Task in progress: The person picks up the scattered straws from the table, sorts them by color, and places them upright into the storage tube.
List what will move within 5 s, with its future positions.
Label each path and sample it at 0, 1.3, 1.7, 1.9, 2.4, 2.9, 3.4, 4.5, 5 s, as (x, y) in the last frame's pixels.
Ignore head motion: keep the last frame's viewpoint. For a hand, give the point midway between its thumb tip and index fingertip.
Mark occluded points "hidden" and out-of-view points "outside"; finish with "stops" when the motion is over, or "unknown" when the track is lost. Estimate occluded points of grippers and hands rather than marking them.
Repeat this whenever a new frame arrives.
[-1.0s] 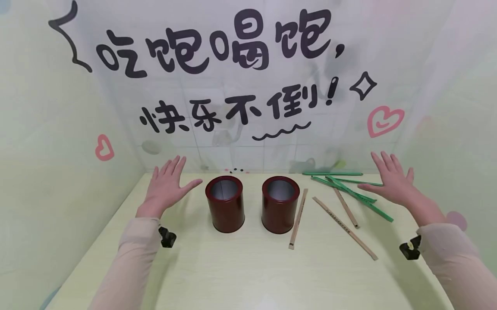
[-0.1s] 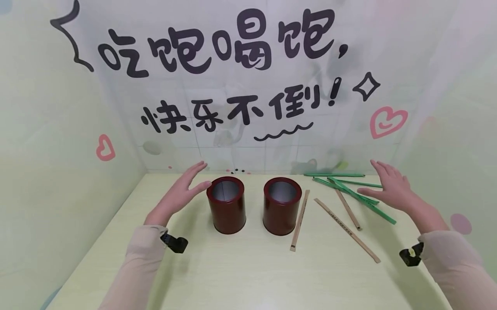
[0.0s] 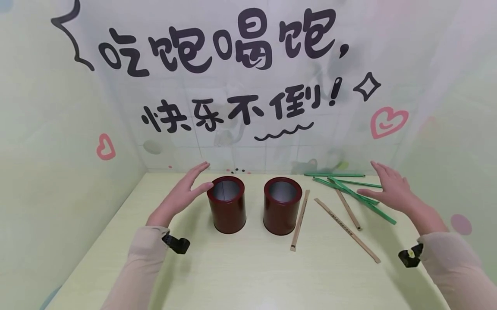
brown paper-wrapped straw: (348, 208) (348, 208) (348, 208) (348, 208) (348, 208) (346, 205) (345, 207) (334, 185) (325, 168)
green wrapped straw: (362, 201) (362, 201) (362, 201) (362, 201) (362, 201) (362, 201) (362, 201) (345, 181) (362, 195)
left hand: (204, 173) (214, 190) stops
right hand: (357, 176) (345, 188) (343, 190) (342, 192) (346, 198) (345, 215) (344, 217) (333, 202) (320, 191)

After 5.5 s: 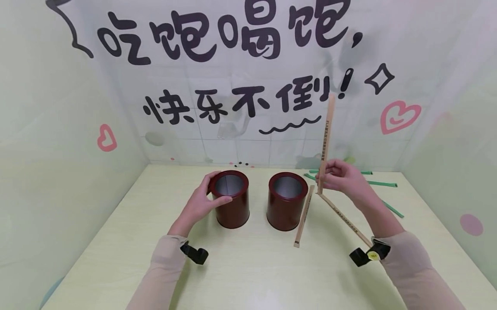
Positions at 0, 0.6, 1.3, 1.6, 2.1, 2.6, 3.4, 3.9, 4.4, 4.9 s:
brown paper-wrapped straw: (326, 145) (293, 135) (254, 144) (247, 172) (245, 179) stops
right hand: (312, 174) (274, 163) (232, 168) (230, 173) (248, 170) (284, 170) (327, 181) (340, 197) (343, 217) (342, 221)

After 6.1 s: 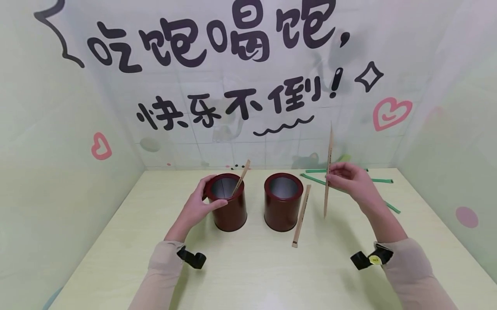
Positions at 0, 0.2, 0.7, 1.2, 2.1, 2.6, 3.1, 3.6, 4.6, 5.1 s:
brown paper-wrapped straw: (328, 171) (321, 163) (298, 149) (277, 143) (233, 184) (238, 184) stops
right hand: (319, 174) (312, 167) (289, 157) (266, 152) (228, 175) (258, 170) (291, 167) (304, 178) (297, 204) (298, 203)

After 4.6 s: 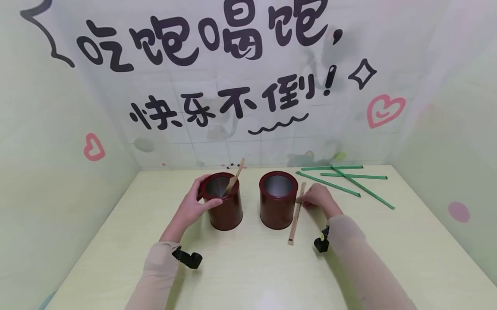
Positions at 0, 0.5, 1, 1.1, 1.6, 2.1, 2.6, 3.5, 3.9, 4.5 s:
brown paper-wrapped straw: (297, 214) (302, 213) (312, 190) (314, 183) (321, 137) (292, 134) (256, 144) (230, 182) stops
right hand: (292, 202) (293, 201) (303, 173) (307, 166) (315, 131) (287, 128) (252, 138) (272, 151) (294, 151) (318, 158)

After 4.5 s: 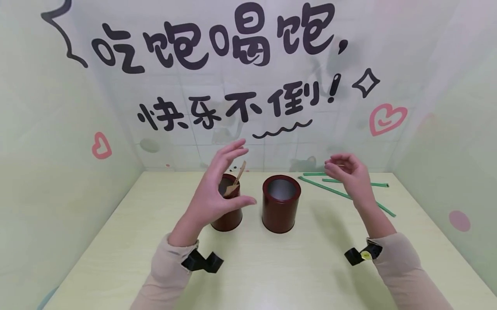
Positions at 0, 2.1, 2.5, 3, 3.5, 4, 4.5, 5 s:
green wrapped straw: (378, 204) (378, 204) (364, 192) (361, 184) (350, 161) (338, 135) (310, 135) (300, 179)
left hand: (246, 173) (272, 190) stops
right hand: (322, 162) (379, 204) (372, 209) (371, 203) unknown

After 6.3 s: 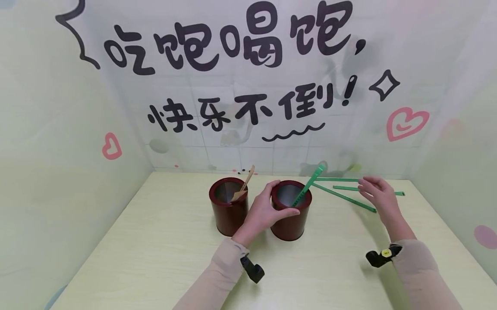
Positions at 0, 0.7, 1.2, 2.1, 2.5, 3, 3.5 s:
green wrapped straw: (342, 196) (342, 196) (342, 195) (349, 175) (346, 160) (341, 168) (335, 181)
right hand: (356, 180) (364, 193) (360, 204) (369, 190) (377, 173) (376, 160) (358, 159)

